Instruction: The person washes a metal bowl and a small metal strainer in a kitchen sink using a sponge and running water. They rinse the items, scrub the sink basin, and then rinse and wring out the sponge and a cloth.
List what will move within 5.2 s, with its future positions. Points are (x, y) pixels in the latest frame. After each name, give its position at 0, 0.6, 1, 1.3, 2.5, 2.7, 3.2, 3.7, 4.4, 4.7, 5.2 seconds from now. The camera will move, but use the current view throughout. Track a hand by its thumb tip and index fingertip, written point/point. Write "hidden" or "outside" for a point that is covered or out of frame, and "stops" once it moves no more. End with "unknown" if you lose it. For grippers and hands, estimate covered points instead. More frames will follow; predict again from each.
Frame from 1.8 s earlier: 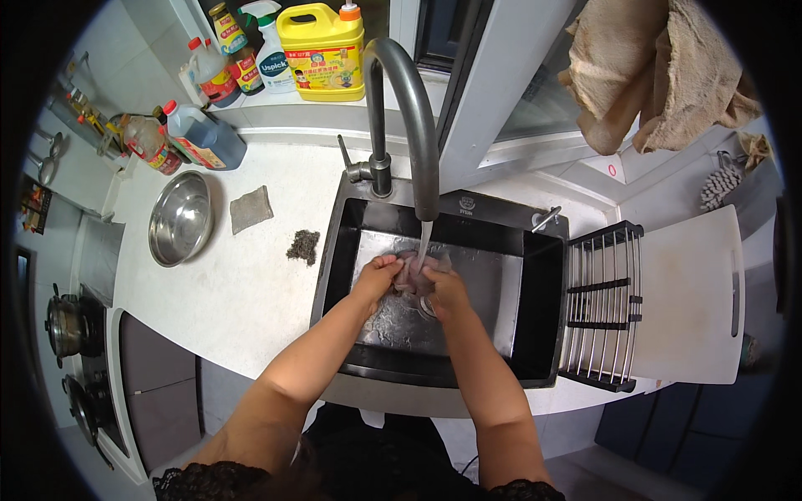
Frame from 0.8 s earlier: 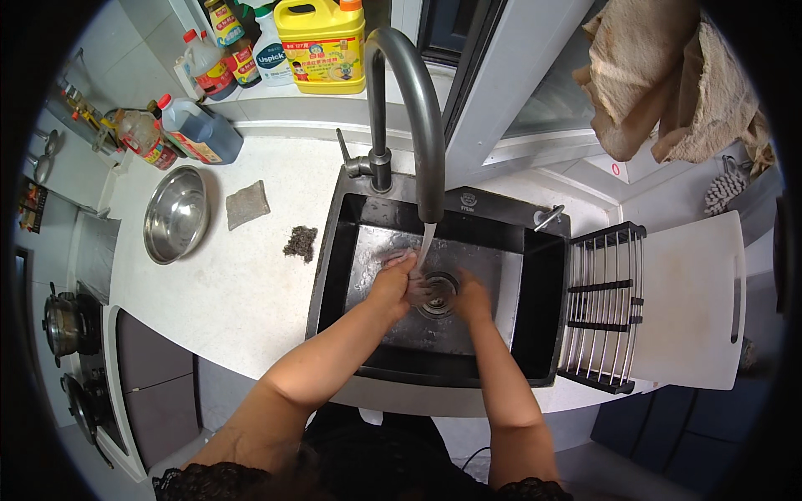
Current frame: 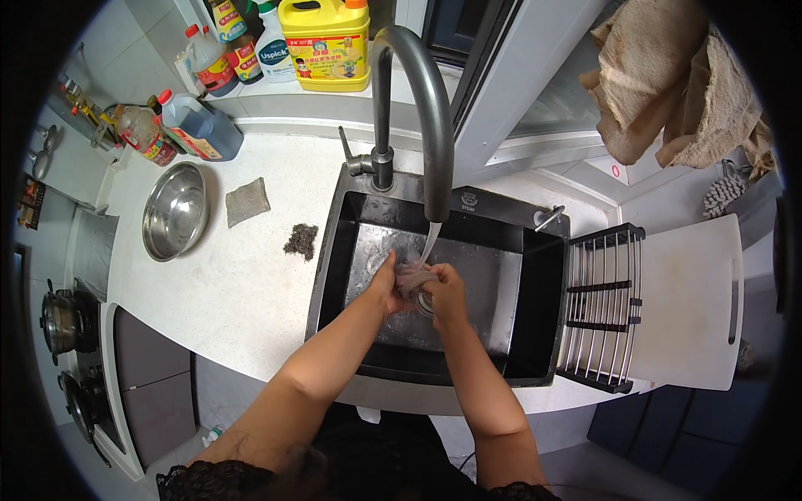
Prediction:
pinkish-grey dishcloth: (415, 279) (416, 283) (406, 296) (409, 296) (416, 280) (417, 279) (418, 290) (416, 291) (412, 288) (408, 283) (418, 272)
left hand: (401, 255)/(421, 267) (397, 252)/(420, 263) (392, 262)/(404, 267) (401, 261)/(410, 273) (392, 261)/(410, 272) (400, 252)/(424, 264) (405, 258)/(423, 266) (425, 311)/(426, 295) (416, 305)/(408, 289) (405, 280)/(402, 279) (395, 256)/(391, 266)
right hand: (424, 283)/(427, 275) (436, 254)/(421, 246) (406, 267)/(407, 273) (415, 265)/(411, 275) (424, 276)/(428, 266) (420, 279)/(425, 265) (437, 261)/(417, 259) (408, 268)/(416, 270) (413, 270)/(420, 269) (421, 282)/(431, 261) (427, 265)/(438, 243)

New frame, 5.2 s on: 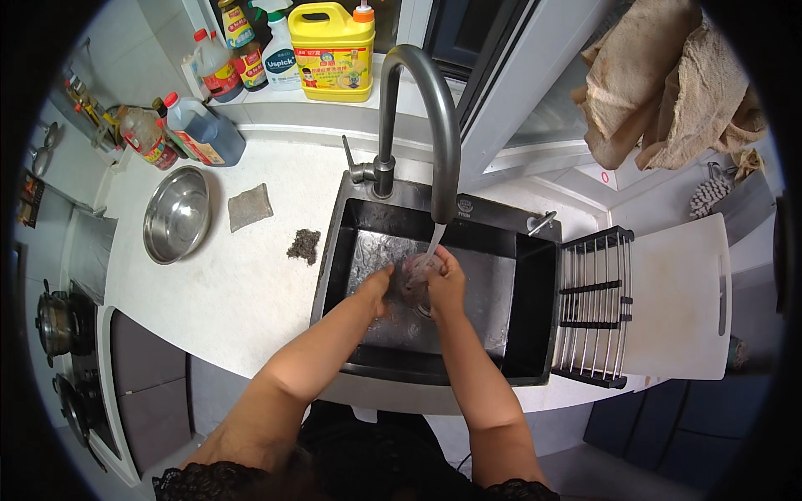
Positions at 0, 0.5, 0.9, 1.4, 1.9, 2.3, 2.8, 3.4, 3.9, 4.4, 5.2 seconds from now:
pinkish-grey dishcloth: (417, 276) (407, 280) (403, 298) (416, 316) (416, 316) (418, 313) (423, 313) (420, 318) (415, 322) (411, 313) (427, 320)
left hand: (395, 260)/(390, 271) (357, 126)/(342, 134) (391, 259)/(394, 270) (405, 289)/(423, 296) (429, 340)/(422, 333) (426, 336)/(424, 327) (432, 337)/(430, 346) (428, 337)/(421, 332) (422, 331)/(409, 330) (398, 297)/(406, 315) (420, 289)/(441, 310)
right hand: (426, 269)/(436, 248) (418, 278)/(420, 261) (414, 302)/(410, 287) (436, 290)/(423, 286) (410, 297)/(419, 292) (410, 299)/(415, 288) (423, 288)/(420, 291) (418, 285)/(419, 302) (415, 292)/(416, 306) (432, 308)/(435, 300) (407, 335)/(417, 319)

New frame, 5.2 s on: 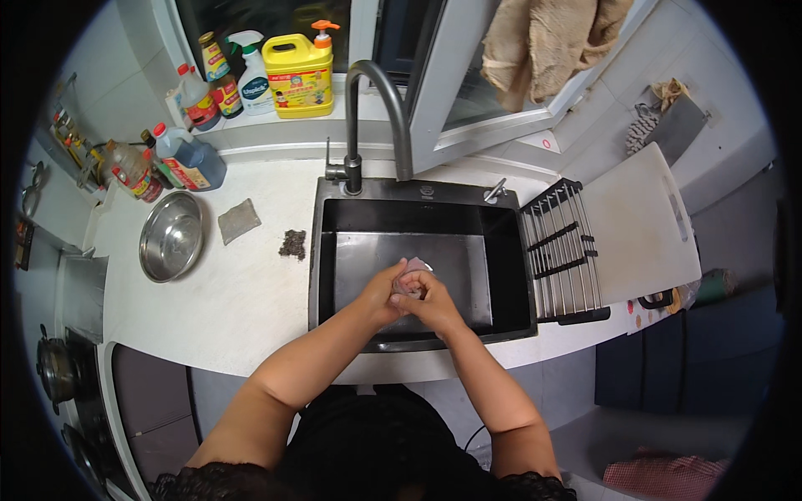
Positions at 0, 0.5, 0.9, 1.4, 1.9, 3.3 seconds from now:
pinkish-grey dishcloth: (411, 281) (426, 275) (413, 272) (400, 261) (406, 270) (406, 263)
left hand: (400, 256)/(421, 271) (414, 252)/(426, 258) (404, 255)/(401, 255) (390, 244)/(399, 244) (394, 239)/(397, 247) (350, 261)/(350, 251)
right hand: (396, 295)/(402, 281) (450, 246)/(429, 246) (428, 248)/(412, 255) (423, 259)/(433, 248) (423, 247)/(421, 254) (467, 267)/(468, 273)

